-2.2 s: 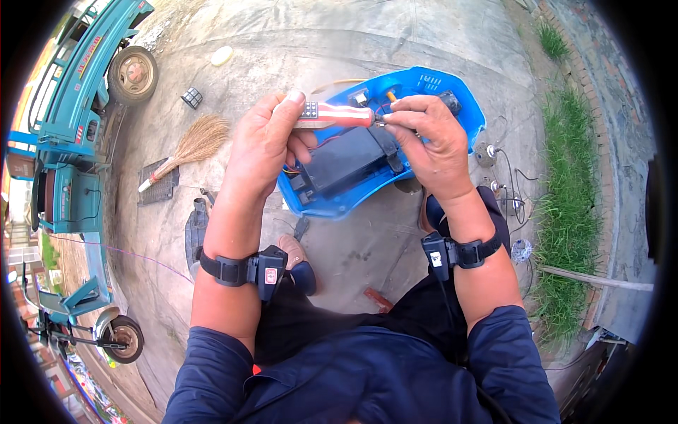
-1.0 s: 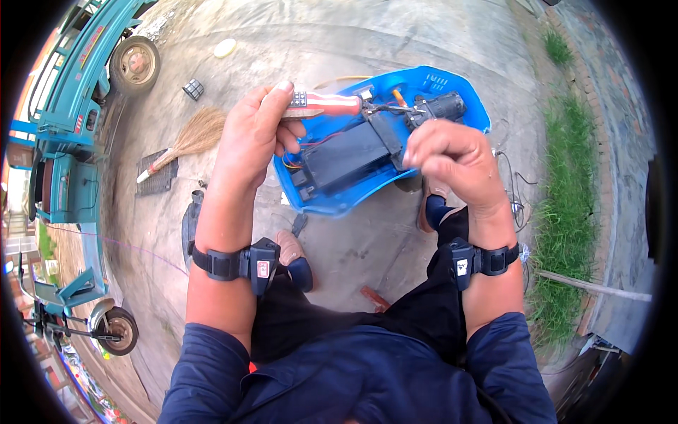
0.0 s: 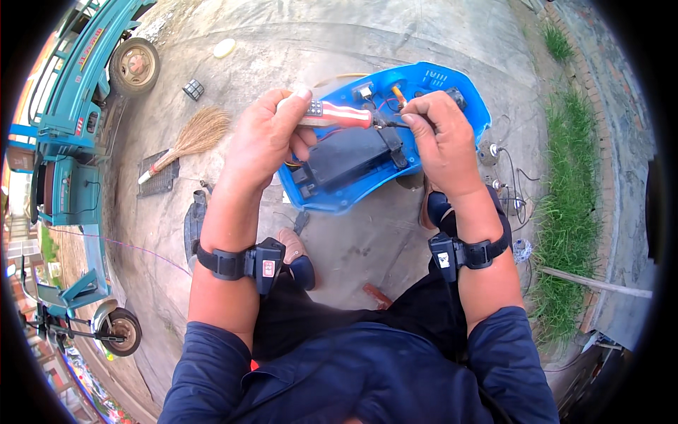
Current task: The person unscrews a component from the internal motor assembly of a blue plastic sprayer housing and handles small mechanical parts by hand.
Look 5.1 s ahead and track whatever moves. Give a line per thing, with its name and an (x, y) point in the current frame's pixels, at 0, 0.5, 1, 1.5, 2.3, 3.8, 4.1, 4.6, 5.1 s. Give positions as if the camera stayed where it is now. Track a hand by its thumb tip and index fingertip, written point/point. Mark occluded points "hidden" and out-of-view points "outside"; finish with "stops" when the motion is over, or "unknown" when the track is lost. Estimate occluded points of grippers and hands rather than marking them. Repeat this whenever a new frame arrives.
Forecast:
stars-and-stripes screwdriver: (347, 117) (347, 116) (344, 115) (334, 108) (387, 89) (356, 73) (331, 70) stops
small silver screw: (379, 125) (378, 127) (408, 114) hidden hidden (422, 125) (422, 116) (422, 102) (421, 103)
left hand: (305, 91)/(311, 115) (303, 91)/(307, 113) (298, 89)/(306, 114) (290, 86)/(299, 107) (402, 99)/(384, 70) (289, 16)/(297, 12) (255, 22)/(268, 19) (247, 33)/(261, 25) (246, 32)/(262, 23)
right hand: (405, 121)/(406, 116) (388, 139)/(391, 122) (408, 118)/(405, 110) (444, 109)/(437, 95) (457, 103)/(443, 98) (429, 123)/(407, 112) (434, 111)/(421, 102) (435, 106)/(426, 95) (429, 107)/(421, 97)

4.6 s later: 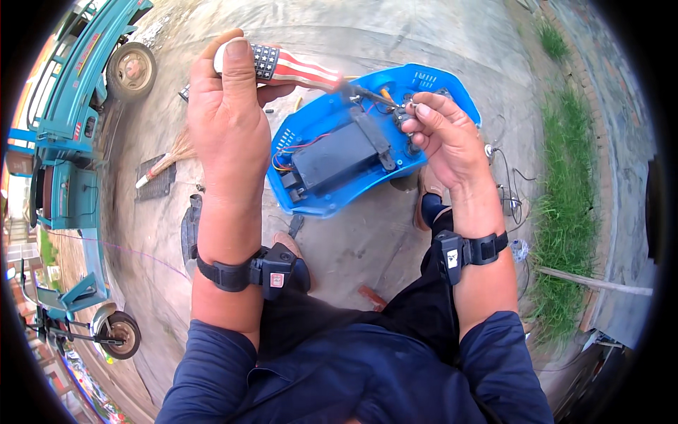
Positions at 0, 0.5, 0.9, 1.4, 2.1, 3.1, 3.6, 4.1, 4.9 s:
stars-and-stripes screwdriver: (315, 76) (318, 73) (319, 74) (315, 74) (329, 72) (283, 79) (297, 86) (324, 99) (354, 118)
small silver screw: (410, 104) (409, 105) (409, 104) (406, 104) (409, 106) (357, 118) (340, 132) (353, 144) (374, 164)
left hand: (230, 42)/(246, 32) (229, 41)/(247, 31) (227, 42)/(248, 33) (232, 46)/(251, 40) (268, 43)/(265, 26) (239, 42)/(217, 33) (291, 55)/(250, 28) (313, 69)/(274, 25) (361, 91)/(322, 44)
right hand: (423, 107)/(414, 96) (417, 109)/(409, 98) (417, 107)/(409, 99) (413, 109)/(407, 100) (409, 108)/(400, 104) (452, 90)/(441, 82) (390, 144)/(389, 130) (396, 153)/(396, 138) (391, 152)/(387, 127)

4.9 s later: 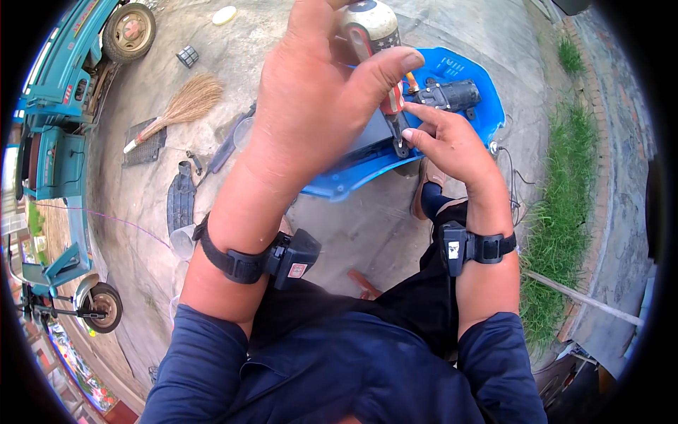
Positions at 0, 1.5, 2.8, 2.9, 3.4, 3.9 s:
stars-and-stripes screwdriver: (388, 93) (449, 117) (467, 125) (465, 128) (488, 133) (520, 114)
left hand: (401, 65)/(362, 5) (447, 135)/(478, 76) (471, 147)/(506, 106) (457, 145)/(500, 105) (486, 146)/(523, 120) (496, 132)/(532, 99)
right hand: (406, 136)/(403, 108) (413, 127)/(403, 123) (419, 136)/(407, 99) (416, 135)/(405, 101) (426, 137)/(422, 113) (468, 140)/(476, 99)

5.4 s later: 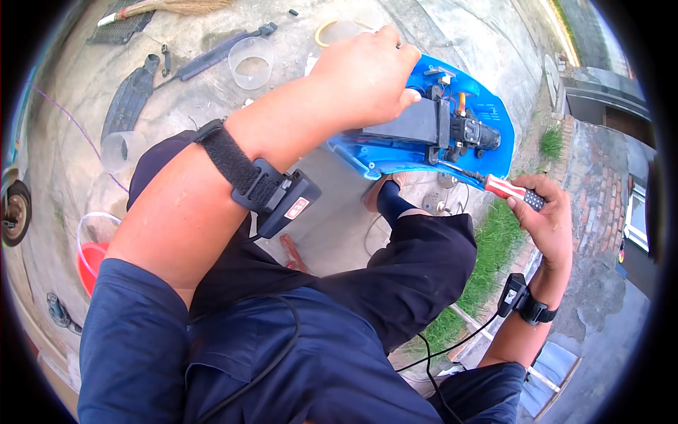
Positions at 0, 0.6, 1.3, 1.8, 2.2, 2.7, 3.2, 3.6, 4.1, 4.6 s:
stars-and-stripes screwdriver: (501, 188) (498, 184) (493, 183) (495, 177) (494, 174) (491, 172) (490, 178) (488, 181) stops
left hand: (404, 94)/(405, 58) (423, 132)/(453, 123) (424, 151)/(431, 150) (424, 150)/(430, 149) (424, 150)/(431, 149) (434, 141)/(449, 133) (430, 139)/(445, 133) stops
right hand: (511, 202)/(516, 188) (511, 193)/(513, 184) (506, 195)/(512, 183) (514, 189)/(524, 161) (514, 177)/(530, 152) (510, 189)/(528, 155) (506, 190)/(531, 160) (508, 194)/(528, 164) (507, 200)/(530, 168) (509, 201)/(533, 175)

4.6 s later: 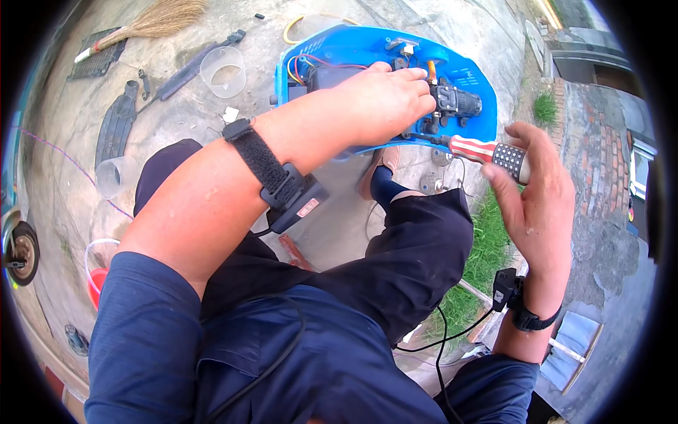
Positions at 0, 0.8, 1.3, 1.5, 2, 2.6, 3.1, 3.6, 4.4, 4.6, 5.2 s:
right hand: (494, 164)/(516, 130) (490, 166)/(511, 132) (487, 168)/(505, 129) (493, 160)/(512, 128) (490, 164)/(509, 130) (486, 164)/(506, 132) (489, 157)/(507, 131) (490, 166)/(504, 140) (488, 159)/(506, 128) stops

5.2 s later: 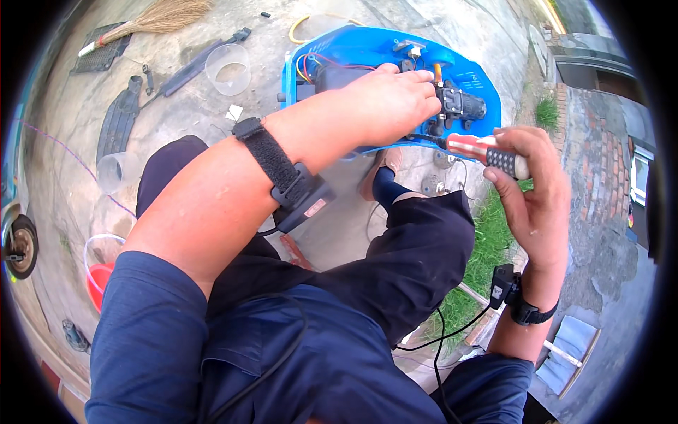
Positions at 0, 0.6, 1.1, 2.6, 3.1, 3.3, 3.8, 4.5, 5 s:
left hand: (411, 114)/(424, 108) (409, 115)/(422, 108) (410, 115)/(422, 108) (409, 115)/(422, 108) (410, 115)/(422, 107) (410, 115)/(422, 107) (408, 114)/(421, 108) (409, 115)/(421, 109) (388, 110)/(406, 81)
right hand: (488, 163)/(508, 136) (491, 163)/(506, 133) (491, 166)/(507, 136) (492, 164)/(508, 135) (490, 163)/(505, 136) (488, 172)/(505, 142) (487, 172)/(504, 141) (490, 169)/(510, 139) (496, 177)/(510, 148)

